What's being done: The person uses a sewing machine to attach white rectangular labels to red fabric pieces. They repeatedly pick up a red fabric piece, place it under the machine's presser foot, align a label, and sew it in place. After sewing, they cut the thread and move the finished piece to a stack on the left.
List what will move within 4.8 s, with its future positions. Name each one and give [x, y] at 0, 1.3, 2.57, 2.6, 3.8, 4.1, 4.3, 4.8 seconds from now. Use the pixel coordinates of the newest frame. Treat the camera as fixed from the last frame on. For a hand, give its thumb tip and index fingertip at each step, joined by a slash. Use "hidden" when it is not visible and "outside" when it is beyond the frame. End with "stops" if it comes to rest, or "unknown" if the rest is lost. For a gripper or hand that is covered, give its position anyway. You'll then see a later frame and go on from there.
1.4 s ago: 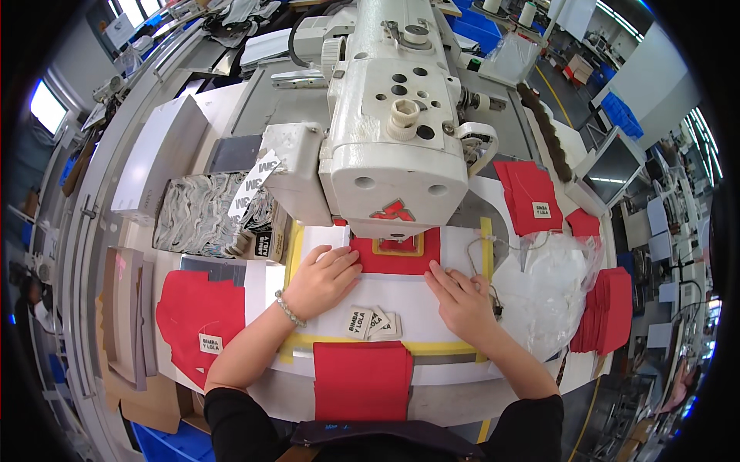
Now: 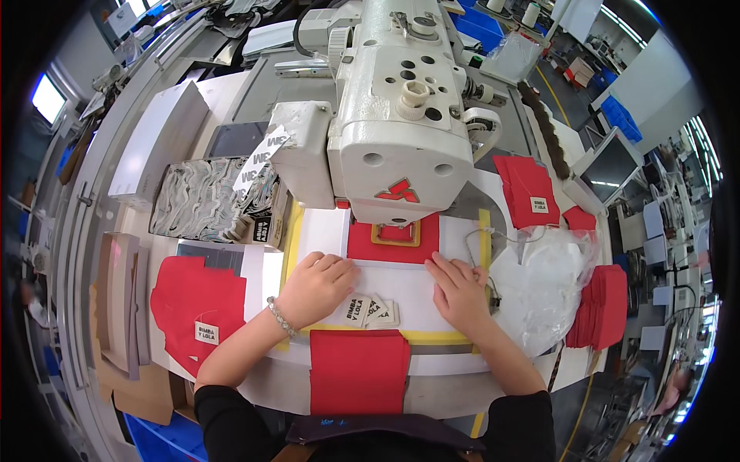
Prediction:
white BIMBA Y LOLA label: [358, 310] [354, 293] [391, 231] stops
left hand: [350, 288]/[353, 274] [344, 305]/[352, 296] [382, 262]/[391, 248] [382, 261]/[391, 247] [380, 266]/[390, 243] [387, 273]/[392, 241] stops
right hand: [438, 287]/[430, 264] [433, 286]/[429, 264] [414, 254]/[400, 238] [414, 254]/[400, 237] [407, 250]/[400, 237] [415, 253]/[405, 238] [417, 257]/[408, 243] [414, 239]/[410, 233]

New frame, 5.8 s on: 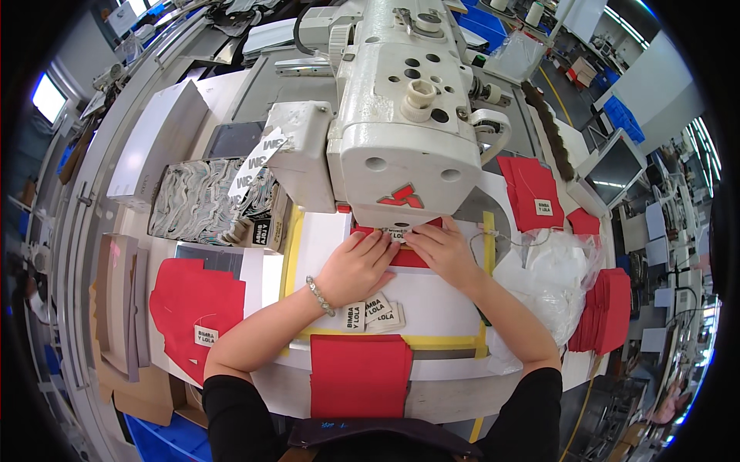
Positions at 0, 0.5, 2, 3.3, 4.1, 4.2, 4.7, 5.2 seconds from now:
left hand: [388, 274]/[396, 243] [388, 274]/[395, 243] [378, 288]/[383, 239] [369, 268]/[363, 230] [365, 270]/[362, 232] [364, 271]/[362, 233] [359, 262]/[359, 230] [352, 259]/[357, 230]
right hand: [413, 247]/[409, 238] [412, 247]/[413, 237] [404, 264]/[397, 238] [410, 261]/[399, 239] [410, 263]/[397, 239] [410, 264]/[397, 240] [410, 255]/[400, 235] [412, 249]/[405, 230]

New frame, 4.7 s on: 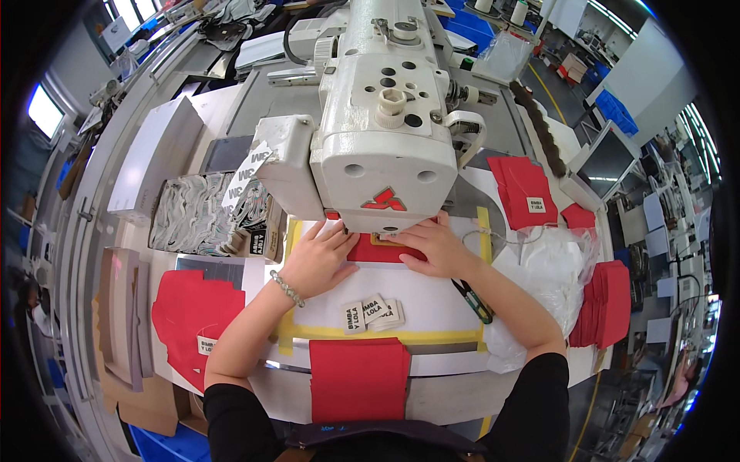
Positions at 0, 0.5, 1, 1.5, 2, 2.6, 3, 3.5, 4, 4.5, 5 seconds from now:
red fabric piece: [385, 246] [380, 241] [385, 245] [375, 254] [379, 256] [381, 257] [380, 258] [379, 258] [375, 261] [373, 248] [371, 250]
white BIMBA Y LOLA label: [387, 236] [382, 237] [377, 238] [372, 240] [378, 244] [375, 244] [379, 246] [380, 245] hidden hidden hidden
left hand: [355, 268]/[354, 237] [348, 266]/[351, 237] [350, 261]/[359, 238] [346, 259]/[358, 243] [356, 259]/[374, 246] [358, 258]/[360, 248] [356, 259]/[363, 247] [358, 258]/[372, 247] [354, 261]/[370, 249] [348, 245]/[351, 233] [338, 255]/[342, 245]
right hand: [405, 259]/[394, 239] [406, 253]/[398, 234] [416, 266]/[402, 247] [399, 275]/[386, 255] [400, 270]/[395, 252] [402, 269]/[394, 252] [402, 271]/[397, 254] [401, 270]/[396, 255] [401, 271]/[396, 259] [406, 250]/[398, 242] [405, 256]/[402, 247]

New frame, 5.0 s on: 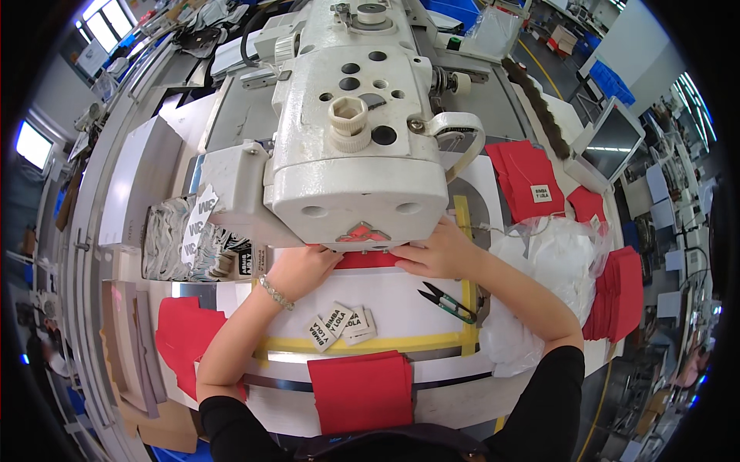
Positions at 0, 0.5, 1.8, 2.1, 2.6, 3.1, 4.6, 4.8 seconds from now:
red fabric piece: [367, 258] [383, 257] [381, 271] [380, 281] [381, 278] [381, 279] [305, 328] [300, 330]
white BIMBA Y LOLA label: hidden [384, 250] [381, 269] [381, 286] [381, 285] [382, 285] [321, 339] [316, 343]
black and green thread snips: [449, 304] [449, 304] hidden hidden [469, 309] [491, 299] [363, 286] [364, 284]
left hand: [333, 265]/[336, 254] [342, 276]/[343, 262] [348, 304]/[353, 292] [346, 321]/[354, 307] [330, 308]/[345, 296] [336, 303]/[350, 296] [312, 378]/[320, 368] [302, 371]/[311, 361]
right hand: [403, 263]/[398, 253] [439, 271]/[432, 269] [437, 294]/[431, 293] [435, 317]/[428, 310] [481, 322]/[485, 307] [500, 293]/[490, 287] [384, 291]/[382, 274] [379, 290]/[382, 277]

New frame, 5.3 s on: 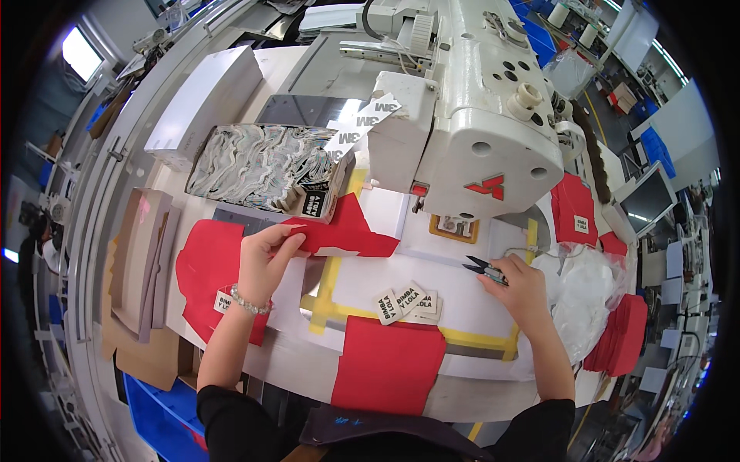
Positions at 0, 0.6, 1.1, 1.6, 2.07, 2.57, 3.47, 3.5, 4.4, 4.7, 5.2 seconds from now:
red fabric piece: [338, 233] [233, 273] [225, 269] stops
white BIMBA Y LOLA label: [336, 251] [238, 287] [217, 285] stops
black and green thread snips: [488, 271] [522, 293] [528, 296] stops
thin white backing sheet: hidden hidden hidden hidden hidden hidden [559, 288] [559, 287] [454, 283] [452, 268] [450, 253]
left hand: [301, 238]/[303, 233] [205, 288]/[203, 275] [205, 265]/[201, 239] [334, 280]/[347, 266] [387, 301]/[408, 291] [398, 303]/[423, 291] [405, 306]/[427, 298] [406, 305]/[427, 296] [434, 282]/[445, 278] [427, 281]/[440, 273] [421, 296]/[447, 263]
right hand: [481, 280]/[495, 268] [515, 297]/[528, 289] [524, 298]/[538, 284] [564, 307]/[563, 299] [544, 288]/[549, 280] [544, 284]/[546, 285] [551, 288]/[555, 285] [549, 291]/[554, 287] [459, 299]/[459, 288] [459, 284]/[458, 277] [457, 279]/[457, 261]

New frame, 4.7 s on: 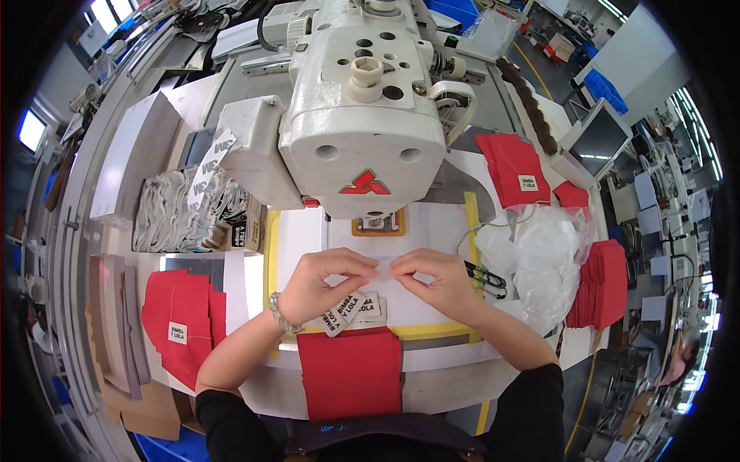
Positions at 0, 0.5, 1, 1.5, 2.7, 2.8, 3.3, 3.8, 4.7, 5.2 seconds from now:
thin white backing sheet: [383, 267] [383, 250] [377, 233] [378, 229] [383, 227] [384, 228] [380, 225] stops
red fabric piece: [351, 373] [351, 373] [351, 373] [351, 373] [351, 373] [351, 373] [351, 373] [353, 375] [372, 367] [451, 261]
left hand: [362, 285]/[373, 275] [367, 299]/[384, 260] [362, 298]/[378, 252] [366, 305]/[373, 244] [396, 288]/[393, 227] [396, 288]/[394, 228] [397, 284]/[395, 226] [358, 357]/[363, 351] [381, 383]/[395, 381] [411, 303]/[425, 282]
right hand: [399, 280]/[395, 273] [401, 273]/[394, 255] [401, 273]/[392, 241] [397, 271]/[392, 238] [393, 272]/[389, 242] [393, 273]/[389, 242] [402, 282]/[396, 248] [417, 360]/[405, 351] [400, 402]/[398, 399] [468, 292]/[480, 249]

